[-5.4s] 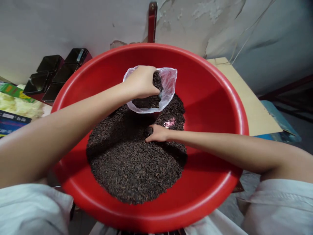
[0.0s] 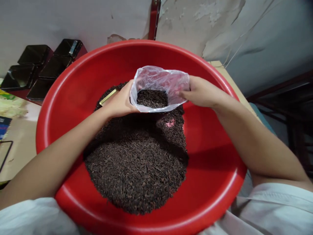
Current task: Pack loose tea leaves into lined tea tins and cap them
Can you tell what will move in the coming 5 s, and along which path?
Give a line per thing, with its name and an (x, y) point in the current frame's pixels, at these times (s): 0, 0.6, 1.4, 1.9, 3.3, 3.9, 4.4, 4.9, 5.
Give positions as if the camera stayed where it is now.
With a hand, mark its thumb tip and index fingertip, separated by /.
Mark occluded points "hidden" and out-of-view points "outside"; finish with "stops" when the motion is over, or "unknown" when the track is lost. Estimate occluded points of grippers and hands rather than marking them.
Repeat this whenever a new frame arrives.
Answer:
translucent plastic liner bag: (159, 89) (160, 86) (154, 91) (158, 88) (147, 94) (148, 99) (144, 98) (147, 97) (149, 98)
black tin lid with gold markings: (108, 99) (108, 99) (108, 99) (108, 99) (108, 99) (108, 99) (118, 101) (120, 93) (120, 83)
left hand: (147, 111)/(146, 81) (142, 93)/(137, 84) (154, 102)/(153, 81) (152, 92)/(151, 81) (149, 97)/(150, 88) (145, 114)/(150, 95) (117, 98)/(120, 92) (119, 99)/(119, 97) (116, 91)/(115, 87)

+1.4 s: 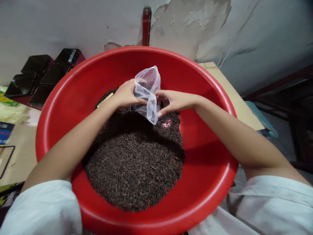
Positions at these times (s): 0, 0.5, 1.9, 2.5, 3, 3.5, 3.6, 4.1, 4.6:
translucent plastic liner bag: (148, 93) (151, 91) (142, 96) (143, 101) (139, 100) (141, 99) (143, 99) (146, 100) (146, 100)
black tin lid with gold markings: (105, 101) (105, 101) (105, 101) (105, 101) (115, 103) (117, 96) (116, 87) (126, 67) (141, 87)
left hand: (148, 103)/(147, 84) (145, 94)/(145, 84) (144, 99)/(144, 90) (141, 115)/(145, 97) (114, 101)/(117, 95) (116, 102)/(116, 100) (112, 94)/(112, 91) (126, 75)/(126, 72) (145, 91)/(136, 75)
right hand: (156, 116)/(151, 105) (153, 92)/(159, 95) (147, 103)/(140, 97) (143, 115)/(143, 94) (138, 116)/(142, 94) (140, 106)/(141, 89) (145, 99)/(144, 85) (142, 114)/(154, 64) (150, 115)/(148, 75)

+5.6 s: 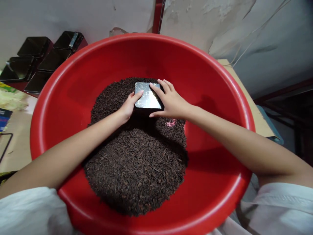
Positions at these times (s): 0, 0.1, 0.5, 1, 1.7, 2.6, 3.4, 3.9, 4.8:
red and black rectangular tea tin: (149, 110) (149, 110) (149, 110) (151, 114) (151, 112) hidden (254, 123) (256, 115) (261, 80)
black tin lid with gold markings: (149, 95) (149, 95) (153, 96) (151, 107) (150, 103) outside (275, 119) (276, 108) (286, 66)
left hand: (142, 86)/(141, 85) (142, 88)/(142, 90) (143, 90)/(141, 90) (142, 85)/(145, 92) (152, 124)/(153, 89) unknown
right hand: (152, 116)/(149, 84) (150, 116)/(148, 83) (157, 83)/(155, 82) (155, 90)/(157, 97) (151, 97)/(149, 88) unknown

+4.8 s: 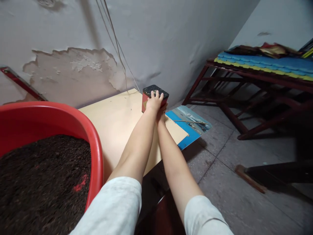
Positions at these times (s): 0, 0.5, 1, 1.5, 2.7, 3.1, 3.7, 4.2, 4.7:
black tin lid with gold markings: hidden hidden hidden hidden hidden hidden (17, 189) (11, 200) hidden
left hand: (159, 102)/(162, 93) (160, 103)/(164, 92) (148, 184)/(145, 177) unknown

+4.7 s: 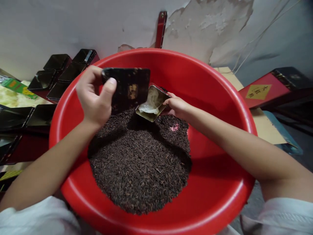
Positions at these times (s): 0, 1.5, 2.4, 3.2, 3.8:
red and black rectangular tea tin: (153, 103) (148, 112) stops
black tin lid with gold markings: (126, 89) (119, 103) stops
translucent plastic liner bag: (150, 106) (149, 114) (145, 103) (159, 101) (165, 101)
left hand: (117, 76)/(108, 88) (143, 114)/(146, 116) (131, 102)/(136, 100) (149, 115)/(153, 114) (157, 132)/(156, 134)
right hand: (163, 106)/(161, 94) (159, 104)/(150, 106) (155, 106)/(158, 108) (171, 82)/(181, 91) (162, 112)/(149, 110)

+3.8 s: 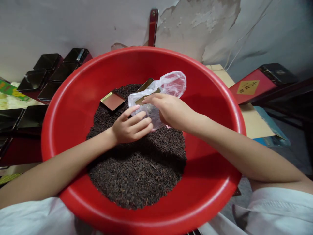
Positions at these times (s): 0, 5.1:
red and black rectangular tea tin: (146, 98) (141, 105)
translucent plastic liner bag: (157, 98) (152, 108)
left hand: (150, 129)/(150, 131) (131, 109)/(131, 88)
right hand: (155, 109)/(143, 107) (131, 150)/(133, 148)

